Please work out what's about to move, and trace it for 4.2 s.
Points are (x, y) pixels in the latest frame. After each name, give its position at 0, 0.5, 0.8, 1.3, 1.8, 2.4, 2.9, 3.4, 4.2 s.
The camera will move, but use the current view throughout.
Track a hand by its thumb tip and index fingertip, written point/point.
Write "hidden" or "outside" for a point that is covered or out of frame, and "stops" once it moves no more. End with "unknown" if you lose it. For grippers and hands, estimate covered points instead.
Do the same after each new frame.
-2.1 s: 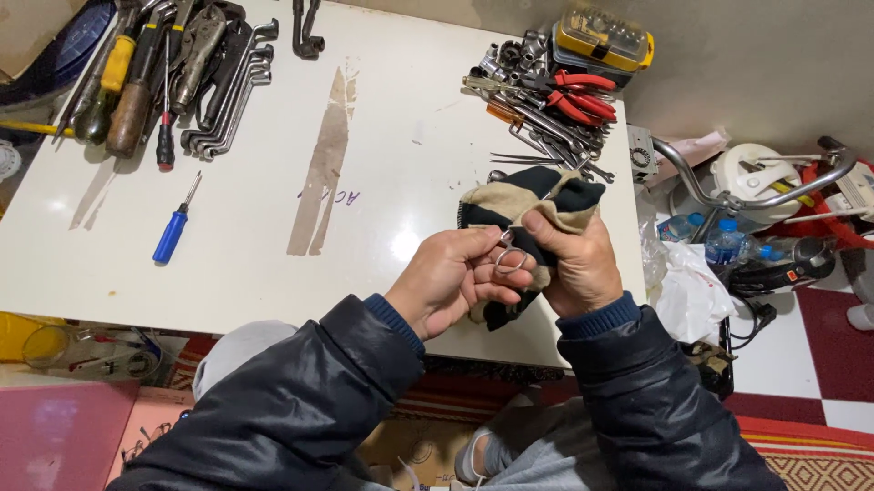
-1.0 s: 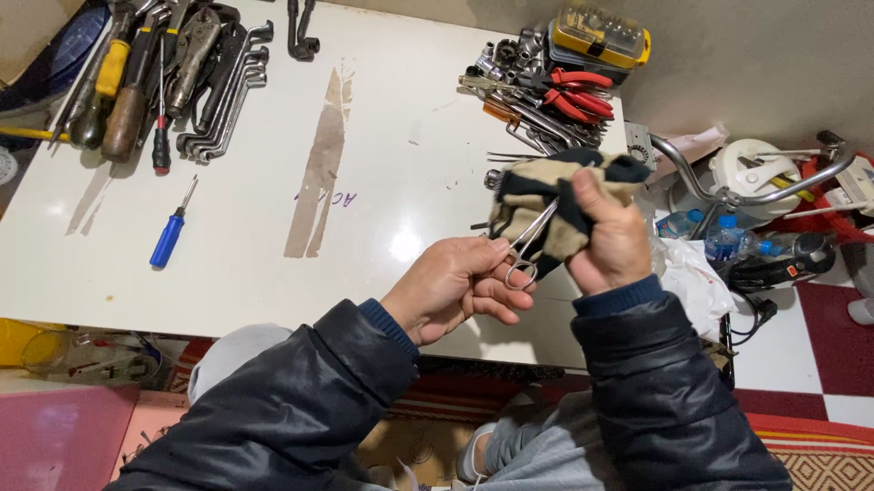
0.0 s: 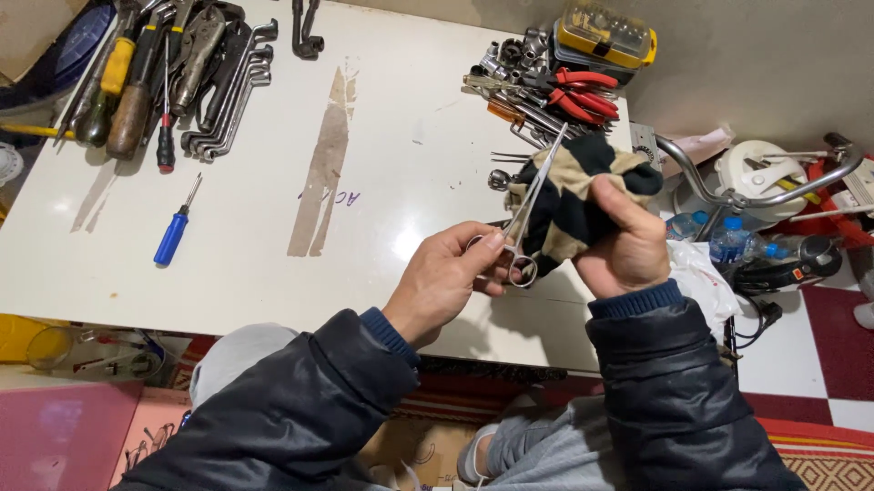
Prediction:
steel ring-handled forceps: (530, 205) (532, 180) (519, 170) (498, 170) (521, 181) (543, 211) (538, 222) (541, 234) (527, 234)
black and beige striped rag: (576, 198) (546, 214) (522, 207) (528, 215) (523, 210) (532, 203) (577, 189) (530, 192) (548, 204)
left hand: (501, 236)/(511, 245) (499, 219)/(509, 229) (487, 206)/(497, 212) (469, 205)/(480, 213) (489, 221)/(505, 226) (507, 240)/(520, 247) (505, 249)/(517, 262) (516, 254)/(526, 275) (511, 244)/(510, 250)
right hand: (594, 162)/(587, 163) (573, 226)/(550, 194) (563, 209)/(565, 217) (560, 205)/(556, 190) (542, 207)/(543, 171) (546, 178)/(545, 190) (643, 144)/(606, 142) (585, 166)/(565, 148) (568, 161)/(563, 161)

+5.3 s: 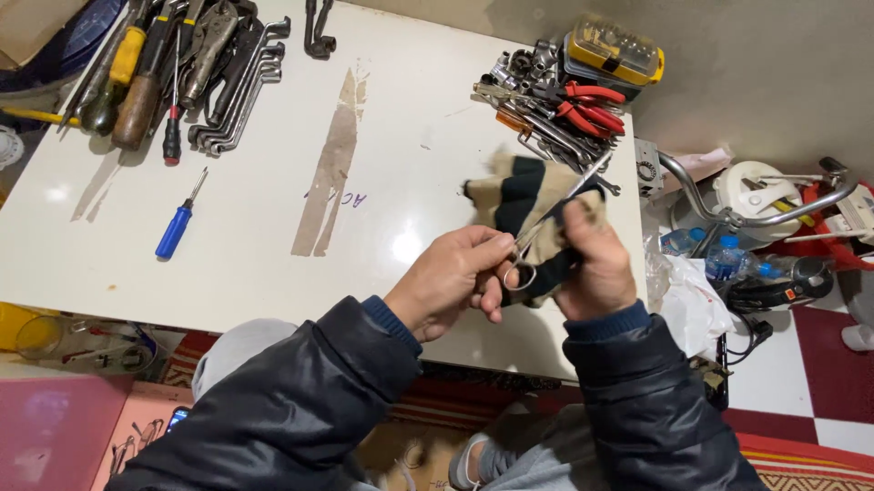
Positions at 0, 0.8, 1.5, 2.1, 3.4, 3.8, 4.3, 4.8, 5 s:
steel ring-handled forceps: (553, 215) (544, 229) (541, 233) (542, 219) (553, 226) (560, 230) (541, 236) (541, 236) (532, 225)
black and beige striped rag: (537, 218) (571, 223) (564, 246) (528, 232) (539, 224) (537, 224) (540, 231) (562, 222) (568, 226)
left hand: (510, 238)/(516, 251) (506, 244)/(497, 252) (507, 252)/(489, 252) (512, 230)/(513, 260) (527, 246)/(516, 251) (544, 269)/(523, 265) (524, 252)/(511, 258) (509, 240)/(507, 255) (481, 223)/(483, 235)
right hand: (563, 204)/(542, 188) (591, 175)/(595, 188) (585, 204)/(586, 204) (548, 202)/(545, 202) (557, 203)/(548, 201) (565, 200)/(552, 196) (552, 207)/(543, 201) (599, 186)/(589, 181) (590, 185)/(589, 204)

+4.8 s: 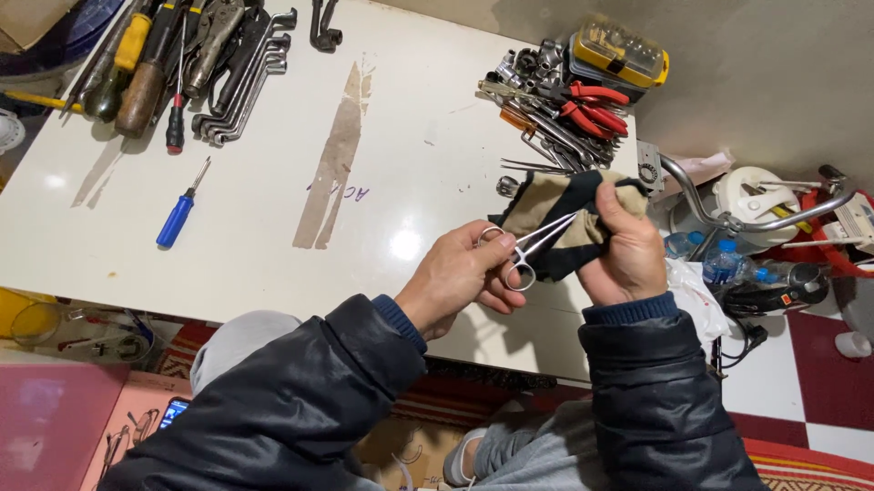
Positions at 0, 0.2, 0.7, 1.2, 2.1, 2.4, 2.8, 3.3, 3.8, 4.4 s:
steel ring-handled forceps: (545, 232) (536, 221) (506, 216) (492, 229) (466, 226) (455, 197) (465, 182) (481, 206) (459, 218) (475, 252)
black and beige striped rag: (565, 218) (572, 222) (568, 211) (513, 262) (495, 274) (511, 247) (540, 231) (524, 255) (563, 246) (505, 268)
left hand: (512, 236)/(511, 250) (485, 217)/(487, 230) (452, 192)/(458, 211) (494, 220)/(487, 238) (454, 187)/(454, 200) (392, 155)/(410, 177) (395, 164)/(412, 182) (417, 175)/(432, 197) (399, 181)/(417, 205) (463, 220)/(467, 242)
right hand: (603, 183)/(593, 178) (595, 182)/(593, 201) (585, 217)/(584, 208) (491, 275)/(499, 268) (483, 256)/(483, 259) (492, 253)/(496, 224) (603, 193)/(592, 189) (552, 246)/(569, 236) (571, 240)/(578, 227) (497, 294)/(491, 275)

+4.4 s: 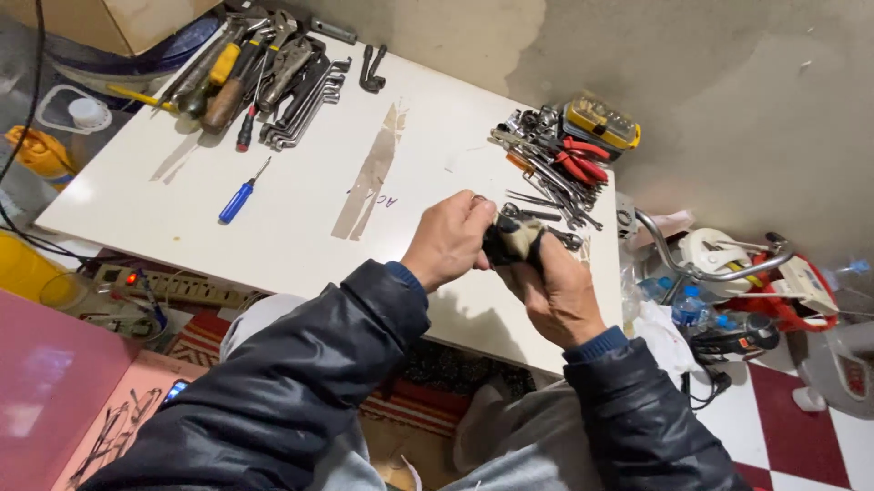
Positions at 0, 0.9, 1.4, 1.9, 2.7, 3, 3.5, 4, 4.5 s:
steel ring-handled forceps: (498, 229) (505, 222) (539, 237) (545, 206) (523, 203) (541, 196) stops
black and beige striped rag: (520, 241) (532, 271) (552, 241) (543, 226) (538, 214) (552, 200) stops
left hand: (492, 203)/(492, 224) (467, 218)/(471, 229) (497, 235)/(503, 249) (521, 216)/(521, 235) (514, 200)/(516, 215) (508, 198)/(512, 215) (501, 204)/(508, 217) (509, 197)/(515, 206) (498, 210)/(505, 222)
right hand: (513, 262)/(510, 245) (560, 256)/(555, 239) (571, 210)/(565, 201) (536, 195)/(536, 210) (536, 182)/(532, 192) (583, 153)/(564, 171) (582, 156)/(568, 161) (585, 149)/(562, 179) (577, 156)/(561, 154)

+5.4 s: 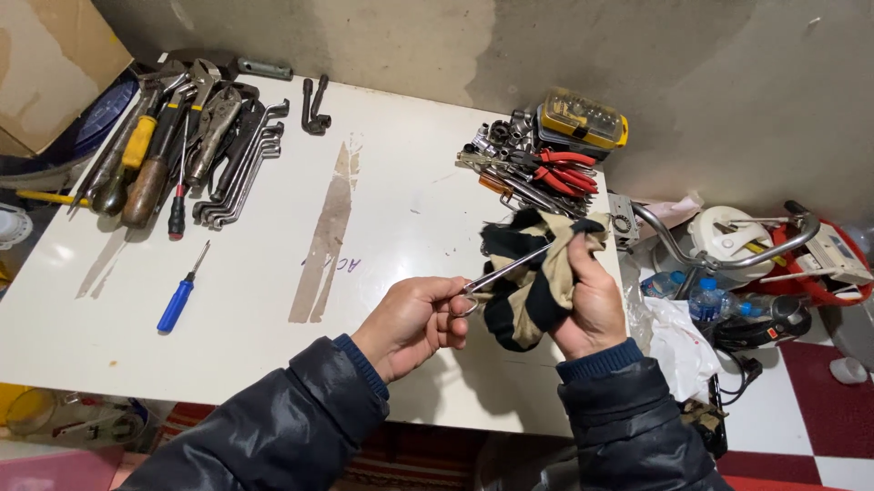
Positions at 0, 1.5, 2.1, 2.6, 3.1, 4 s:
steel ring-handled forceps: (511, 267) (521, 272) (495, 266) (477, 268) stops
black and beige striped rag: (535, 276) (542, 283) (524, 279) (493, 293) (488, 299) (510, 275)
left hand: (465, 284)/(478, 293) (509, 322)/(485, 277) (441, 236)/(463, 277) (453, 240)/(473, 279) (449, 240)/(469, 275) (435, 236)/(457, 278)
right hand: (566, 226)/(549, 219) (562, 228)/(553, 223) (544, 234)/(529, 226) (477, 252)/(469, 277) (472, 246)/(463, 294) (503, 254)/(502, 252)

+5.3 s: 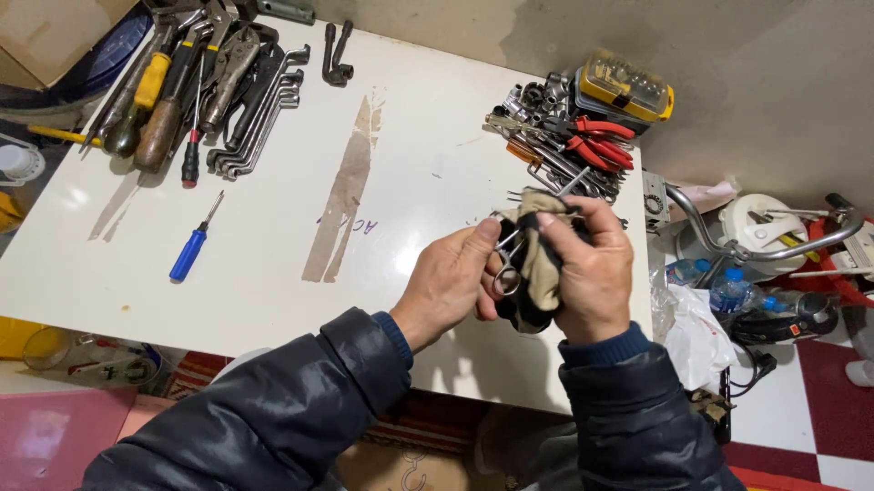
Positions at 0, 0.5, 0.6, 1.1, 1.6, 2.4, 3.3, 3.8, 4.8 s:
steel ring-handled forceps: (524, 232) (528, 232) (527, 230) (533, 236) (533, 228) (531, 226) (535, 242) (528, 243) (540, 240)
black and beige striped rag: (533, 259) (536, 261) (529, 265) (548, 266) (521, 280) (519, 284) (559, 255) (538, 267) (577, 261)
left hand: (493, 215)/(503, 266) (499, 220)/(504, 270) (499, 216)/(504, 266) (500, 226)/(500, 275) (498, 224)/(500, 269) (501, 224)/(500, 272) (492, 234)/(495, 277) stops
right hand: (535, 215)/(551, 198) (538, 215)/(557, 199) (520, 227)/(539, 205) (558, 216)/(574, 196) (502, 246)/(528, 231) (505, 244)/(533, 235) (596, 199)/(610, 208) (563, 208)/(574, 207) (627, 191)/(612, 190)

